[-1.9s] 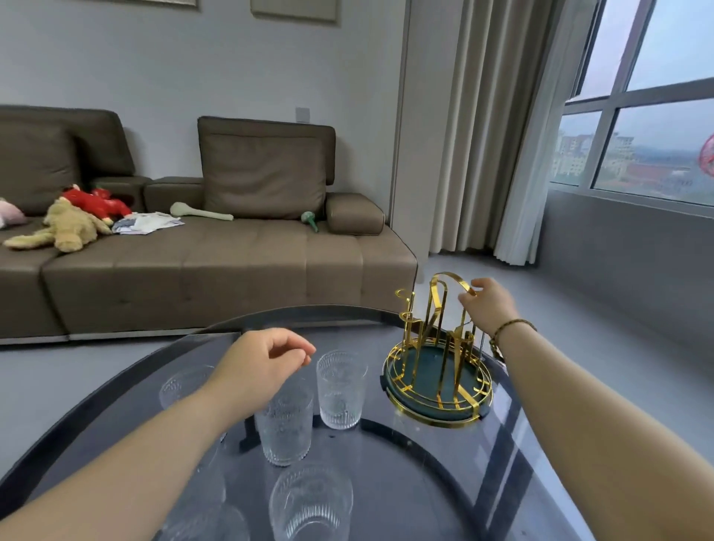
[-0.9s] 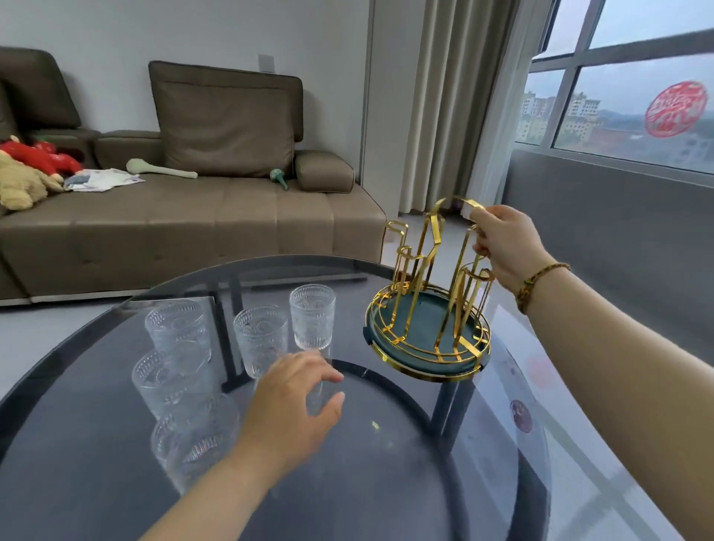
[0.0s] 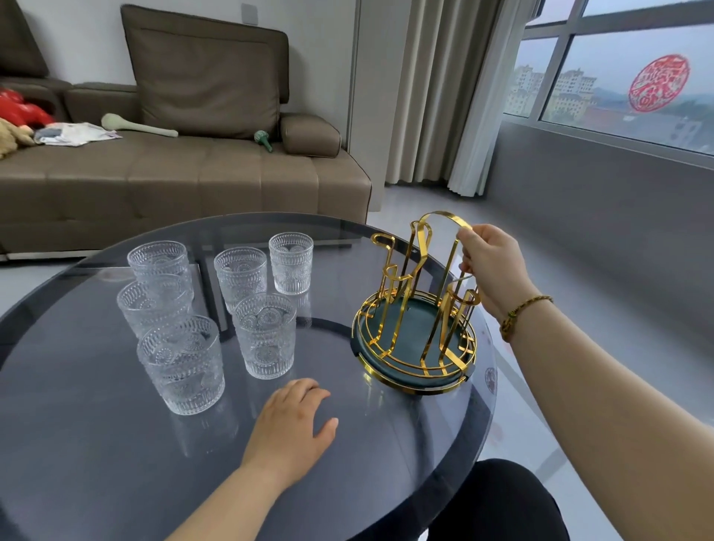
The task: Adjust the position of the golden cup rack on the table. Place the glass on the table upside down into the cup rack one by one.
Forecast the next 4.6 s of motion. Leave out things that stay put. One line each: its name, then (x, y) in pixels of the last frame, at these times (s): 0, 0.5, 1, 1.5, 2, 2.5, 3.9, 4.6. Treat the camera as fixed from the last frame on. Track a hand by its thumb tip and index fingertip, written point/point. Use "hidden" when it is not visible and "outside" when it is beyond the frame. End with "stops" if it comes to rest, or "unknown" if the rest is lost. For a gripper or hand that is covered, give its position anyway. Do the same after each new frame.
clear embossed glass: (266, 336) (266, 336) (266, 336) (269, 333) (276, 329) (416, 249) (420, 242) (414, 251)
left hand: (336, 405)/(331, 377) (337, 405)/(331, 377) (279, 410)/(278, 400) (257, 432)/(251, 401) (256, 440)/(250, 412) (342, 404)/(338, 355) (375, 376)/(367, 341) (375, 377)/(365, 340)
right hand: (460, 224)/(452, 231) (454, 224)/(448, 229) (430, 255)/(450, 228) (245, 378)/(293, 313) (254, 361)/(291, 320) (406, 283)/(445, 226) (415, 238)/(413, 203) (412, 247)/(409, 210)

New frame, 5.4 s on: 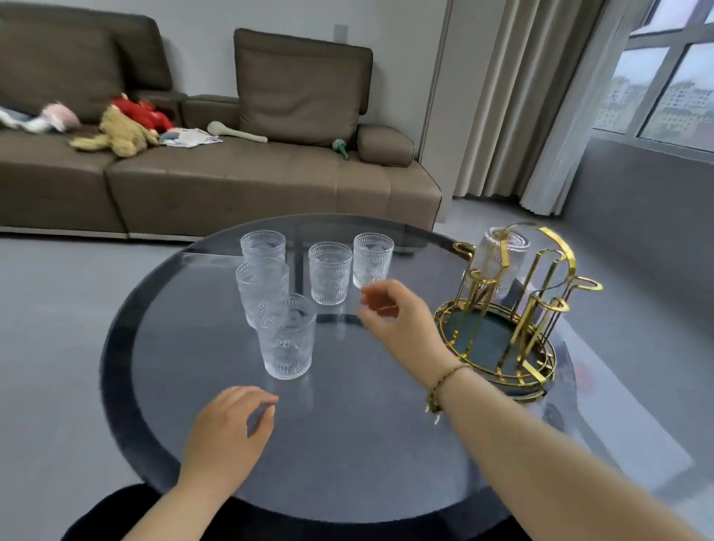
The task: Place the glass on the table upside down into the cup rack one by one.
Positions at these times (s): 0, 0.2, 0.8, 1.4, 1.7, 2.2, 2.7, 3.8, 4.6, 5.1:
clear embossed glass: (287, 337) (287, 337) (284, 335) (490, 320) (690, 276) (629, 214) (573, 235) (538, 274) stops
left hand: (267, 410)/(275, 405) (240, 394)/(237, 371) (249, 392)/(243, 367) (378, 380)/(378, 341) (436, 361)/(432, 323) (463, 376)/(447, 331) (462, 375)/(449, 331) (461, 371)/(450, 331) (408, 362)/(400, 336) (274, 356)/(267, 331)
right hand: (356, 311)/(356, 295) (291, 367)/(321, 318) (265, 365)/(296, 321) (480, 365)/(520, 309) (700, 314)/outside (625, 214)/(650, 159) (556, 234)/(575, 188) (525, 274)/(546, 232) (582, 220)/(582, 207) (364, 294)/(369, 278)

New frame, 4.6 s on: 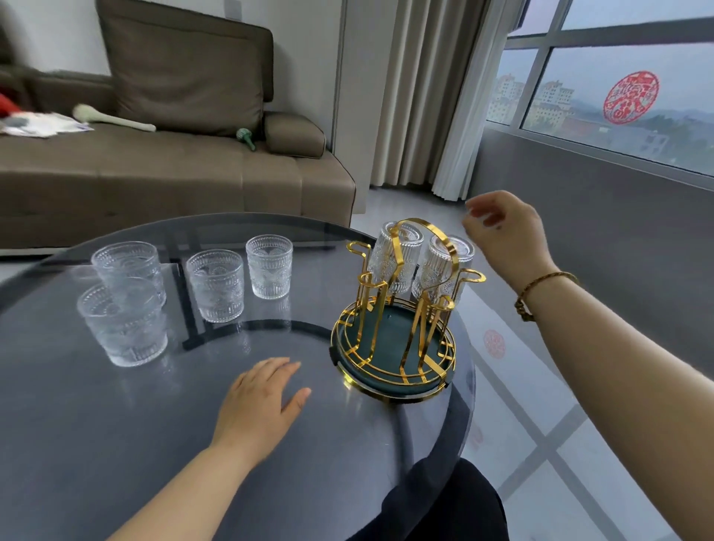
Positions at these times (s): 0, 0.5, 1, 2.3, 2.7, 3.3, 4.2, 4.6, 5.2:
clear embossed glass: (269, 265) (269, 265) (265, 262) (370, 326) (552, 270) (498, 265) (464, 300) (463, 303) (468, 307)
left hand: (307, 378)/(299, 349) (139, 400)/(131, 368) (153, 396)/(143, 361) (258, 395)/(263, 362) (350, 373)/(342, 328) (355, 377)/(347, 335) stops
right hand: (462, 213)/(461, 200) (246, 311)/(252, 291) (244, 287)/(294, 261) (373, 369)/(383, 301) (552, 282)/(551, 233) (484, 271)/(495, 212) (446, 301)/(453, 249) (442, 304)/(449, 255) (455, 286)/(473, 243)

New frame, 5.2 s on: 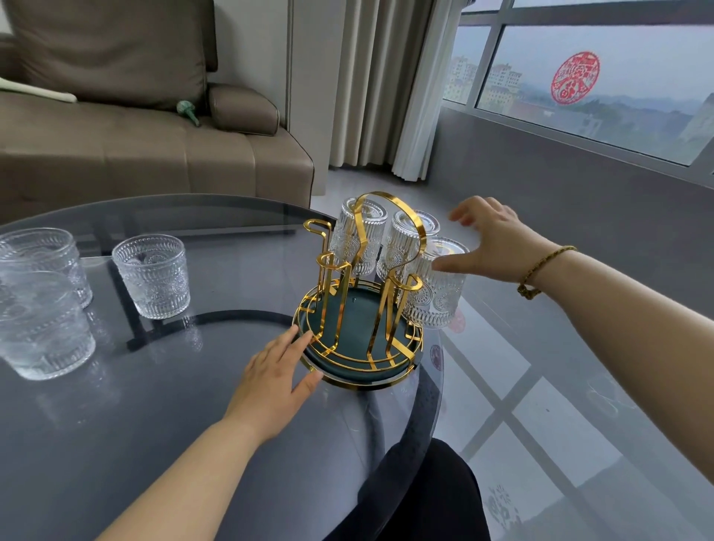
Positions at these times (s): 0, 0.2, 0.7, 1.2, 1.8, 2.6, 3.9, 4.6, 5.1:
clear embossed glass: (153, 276) (153, 276) (153, 276) (155, 270) (179, 277) (497, 291) (394, 313) (401, 313) (400, 315)
left hand: (321, 365)/(310, 323) (282, 362)/(279, 334) (34, 425)/(19, 391) (44, 418)/(27, 380) (42, 423)/(26, 386) (287, 354)/(287, 316) (303, 362)/(303, 323) (299, 361)/(301, 328) (63, 411)/(72, 388)
right hand: (427, 262)/(443, 216) (401, 227)/(420, 211) (128, 336)/(166, 295) (121, 296)/(194, 255) (149, 310)/(194, 260) (496, 320)/(536, 253) (376, 311)/(392, 263) (396, 282)/(401, 259) (199, 315)/(208, 273)

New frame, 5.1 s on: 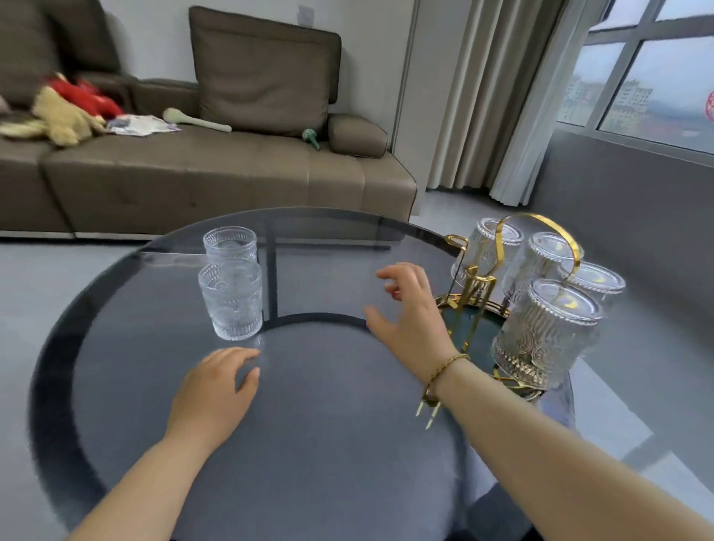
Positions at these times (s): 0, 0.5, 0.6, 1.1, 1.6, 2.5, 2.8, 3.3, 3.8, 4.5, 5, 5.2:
clear embossed glass: (232, 300) (232, 300) (231, 299) (246, 287) (402, 237) (466, 223) (444, 252) (440, 268) (441, 269) (434, 269) stops
left hand: (251, 368)/(254, 352) (212, 367)/(199, 347) (211, 365)/(199, 347) (209, 370)/(196, 351) (281, 356)/(280, 336) (438, 380)/(445, 344) (437, 383)/(445, 345) (438, 383)/(444, 347) (430, 387)/(436, 352) (222, 351)/(217, 332) stops
right hand: (362, 307)/(371, 273) (224, 335)/(268, 286) (213, 329)/(256, 281) (229, 319)/(263, 280) (401, 266)/(430, 210) (451, 220)/(453, 171) (431, 251)/(429, 205) (429, 268)/(424, 222) (422, 255)/(426, 203) (277, 295)/(294, 274) (211, 284)/(257, 247) (209, 282)/(243, 257)

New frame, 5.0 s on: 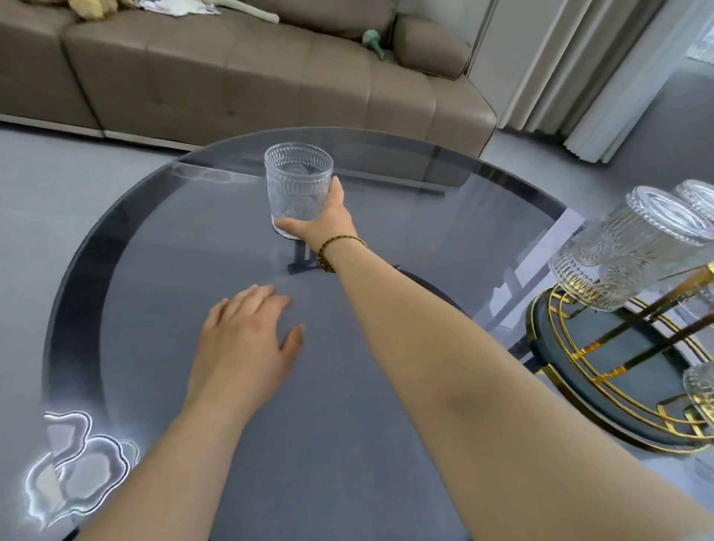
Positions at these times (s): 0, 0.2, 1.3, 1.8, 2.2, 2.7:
clear embossed glass: (298, 190) (297, 188) outside outside outside outside
left hand: (296, 316)/(287, 286) (296, 314)/(288, 284) (432, 365)/(420, 327) stops
right hand: (277, 222)/(334, 178) (274, 218)/(315, 190) outside outside outside (690, 319)/(685, 231)

